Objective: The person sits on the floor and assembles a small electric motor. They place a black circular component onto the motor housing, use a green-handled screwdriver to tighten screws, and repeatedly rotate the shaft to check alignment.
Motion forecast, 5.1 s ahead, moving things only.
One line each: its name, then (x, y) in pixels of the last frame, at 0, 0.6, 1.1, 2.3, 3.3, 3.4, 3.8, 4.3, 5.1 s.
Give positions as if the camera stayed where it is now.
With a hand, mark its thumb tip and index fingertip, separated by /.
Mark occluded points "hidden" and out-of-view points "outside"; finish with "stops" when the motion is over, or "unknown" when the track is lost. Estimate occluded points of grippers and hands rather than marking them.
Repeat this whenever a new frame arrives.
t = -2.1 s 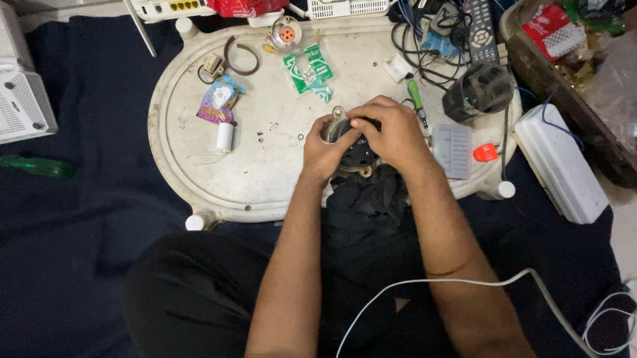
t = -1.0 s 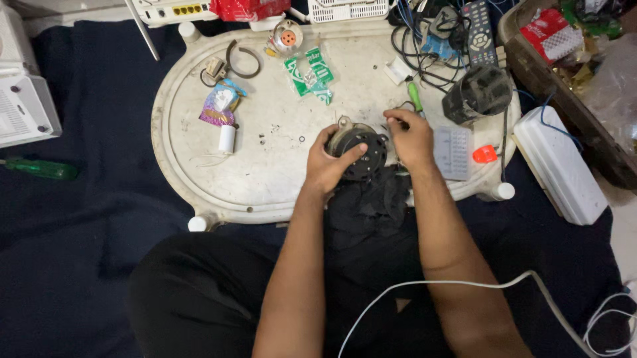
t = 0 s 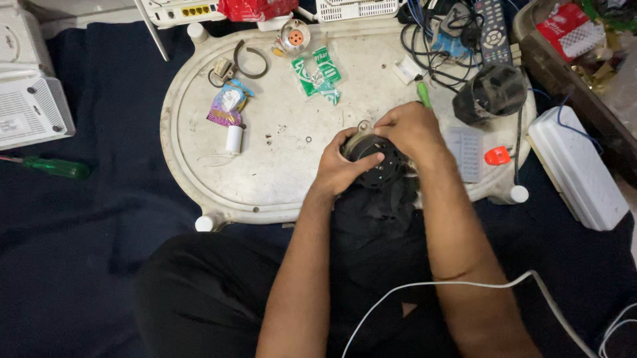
small black electric motor with metal flange: (374, 159) (366, 154) (357, 146) (366, 150) stops
left hand: (380, 158)/(360, 132) (369, 149)/(350, 129) (348, 131)/(334, 123) (367, 141)/(351, 125) stops
right hand: (377, 133)/(380, 126) (393, 123)/(394, 128) (393, 142)/(387, 129) (369, 135)/(364, 122) (365, 134)/(367, 117) (368, 132)/(362, 120) (368, 136)/(365, 121) (377, 133)/(365, 120) (365, 131)/(363, 119)

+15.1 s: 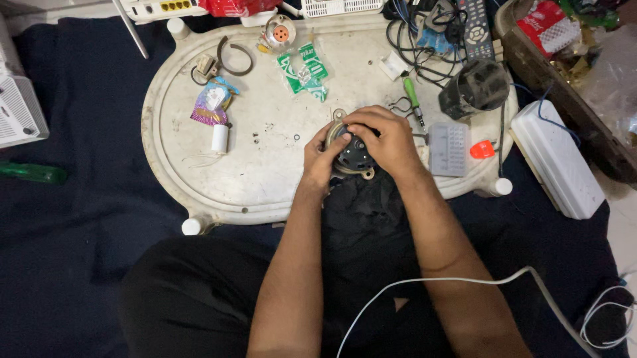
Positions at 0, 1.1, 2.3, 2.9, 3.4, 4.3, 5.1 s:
small black electric motor with metal flange: (352, 146) (352, 149) (353, 148) (341, 135) (338, 136) stops
left hand: (346, 137)/(342, 122) (349, 140)/(344, 124) (346, 140)/(343, 124) (352, 139)/(322, 118) (348, 137)/(319, 118) stops
right hand: (351, 129)/(349, 117) (354, 131)/(349, 121) (368, 133)/(352, 123) (360, 130)/(359, 121) (360, 130)/(359, 118) (357, 124)/(359, 114) (356, 126)/(357, 120)

